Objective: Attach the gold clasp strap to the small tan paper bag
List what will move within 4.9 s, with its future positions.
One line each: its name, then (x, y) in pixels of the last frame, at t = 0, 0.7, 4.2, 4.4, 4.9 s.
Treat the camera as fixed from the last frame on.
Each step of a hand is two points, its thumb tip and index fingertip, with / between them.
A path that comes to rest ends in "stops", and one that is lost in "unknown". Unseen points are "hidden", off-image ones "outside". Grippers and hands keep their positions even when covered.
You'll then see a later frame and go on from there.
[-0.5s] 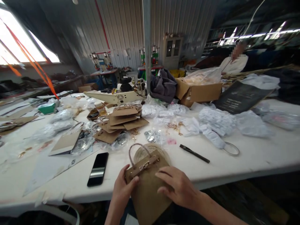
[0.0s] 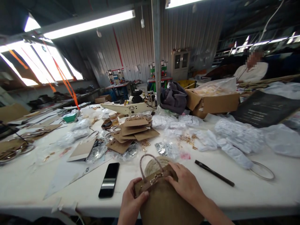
small tan bag panel with handle: (162, 198) (166, 205) hidden (169, 196) (169, 196)
small gold clasp: hidden hidden (201, 158) (198, 166) (181, 191)
left hand: (147, 191)/(142, 179) (140, 188)/(141, 178) unknown
right hand: (169, 174)/(167, 163) (173, 166)/(172, 160) (204, 159)/(199, 154) (200, 168)/(198, 162) (184, 196)/(183, 188)

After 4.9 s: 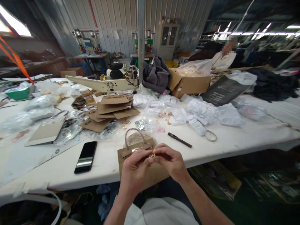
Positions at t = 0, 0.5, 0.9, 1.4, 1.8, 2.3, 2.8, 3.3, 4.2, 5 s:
small gold clasp: (152, 156) (151, 158) (154, 158) (158, 161) (162, 163) (162, 163) (164, 162) (163, 163) (159, 158) (146, 165)
left hand: (153, 157)/(155, 152) (150, 161)/(155, 157) (152, 162)/(158, 157) (156, 162)/(161, 159) (159, 165)/(163, 161) (160, 165)/(167, 160) (162, 163)/(164, 160) (161, 164)/(164, 161) (156, 160)/(158, 156) (135, 156)/(126, 146)
right hand: (154, 159)/(154, 154) (159, 160)/(152, 159) (160, 159)/(155, 162) (164, 162)/(160, 162) (167, 165)/(162, 163) (166, 159)/(165, 166) (164, 165)/(165, 162) (163, 165)/(164, 163) (157, 161)/(158, 159) (147, 165)/(144, 163)

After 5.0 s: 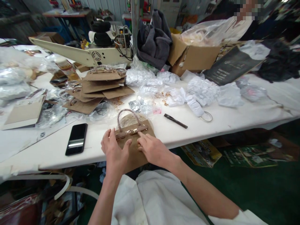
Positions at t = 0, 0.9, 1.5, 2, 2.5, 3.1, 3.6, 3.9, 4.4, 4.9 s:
small tan bag panel with handle: (134, 146) (131, 147) (130, 148) (130, 152) (129, 154) (131, 155) (132, 154) (132, 155) (132, 155) (133, 157)
small gold clasp: (140, 147) (141, 134) (136, 126) (132, 132) (132, 135) (132, 136) (132, 135) (132, 135) hidden hidden
left hand: (128, 138)/(118, 129) (114, 132)/(114, 134) (114, 128)/(118, 130) (116, 135)/(120, 135) (116, 138)/(119, 134) (118, 139)/(121, 136) (119, 138)/(122, 136) (120, 138)/(123, 137) (121, 138)/(124, 138) (121, 139)/(123, 141)
right hand: (141, 146)/(138, 145) (142, 135)/(144, 132) (137, 127)/(140, 125) (134, 134)/(130, 132) (135, 135)/(131, 135) (133, 136)/(134, 140) (133, 137)/(135, 141) (132, 137)/(135, 141) (133, 138)/(135, 141) (133, 141)/(135, 143)

